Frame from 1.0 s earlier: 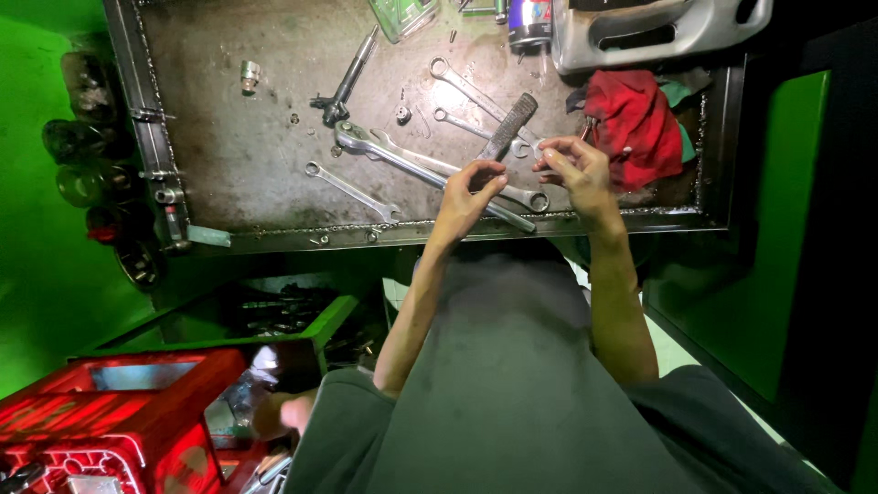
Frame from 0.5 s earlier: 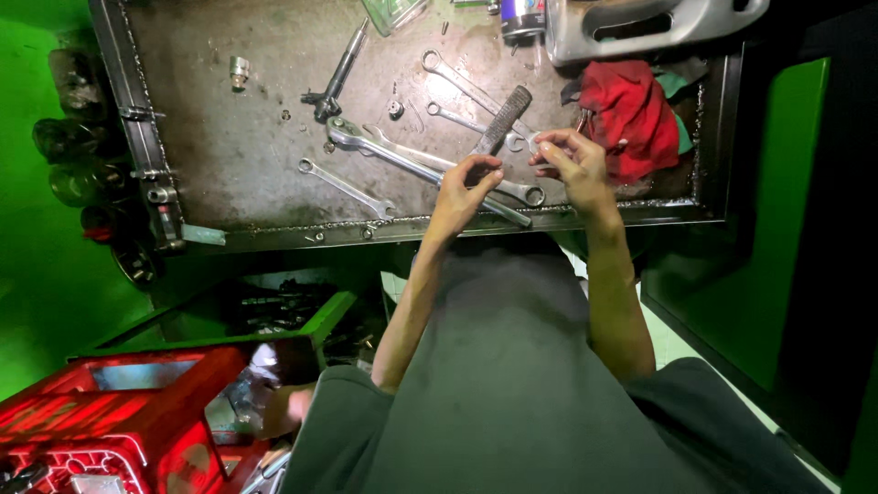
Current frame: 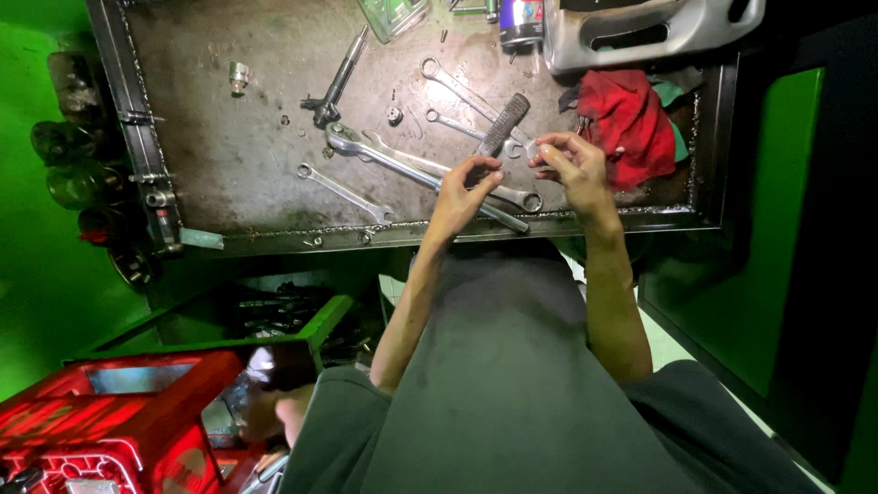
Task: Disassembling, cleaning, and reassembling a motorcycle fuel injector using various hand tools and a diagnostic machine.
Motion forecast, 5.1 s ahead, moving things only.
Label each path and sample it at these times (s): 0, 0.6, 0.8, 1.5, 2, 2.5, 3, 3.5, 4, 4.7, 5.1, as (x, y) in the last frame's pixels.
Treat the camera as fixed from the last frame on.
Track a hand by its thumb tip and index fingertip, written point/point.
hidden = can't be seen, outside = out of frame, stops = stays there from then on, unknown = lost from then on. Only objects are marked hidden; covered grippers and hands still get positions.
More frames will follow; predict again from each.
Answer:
left hand: (503, 176)/(500, 164) (501, 176)/(498, 164) (500, 174)/(496, 163) (502, 171)/(499, 160) (505, 173)/(501, 161) (499, 174)/(495, 162) (495, 171)/(492, 160) (495, 171)/(491, 160) (495, 171)/(491, 161) (491, 170)/(487, 154) (481, 171)/(477, 157)
right hand: (542, 145)/(540, 138) (540, 145)/(537, 139) (539, 145)/(536, 139) (543, 142)/(540, 135) (544, 142)/(542, 138) (538, 142)/(537, 137) (531, 141)/(529, 136) (530, 140)/(528, 135) (531, 140)/(528, 135) (525, 140)/(524, 135) (519, 143)/(517, 138)

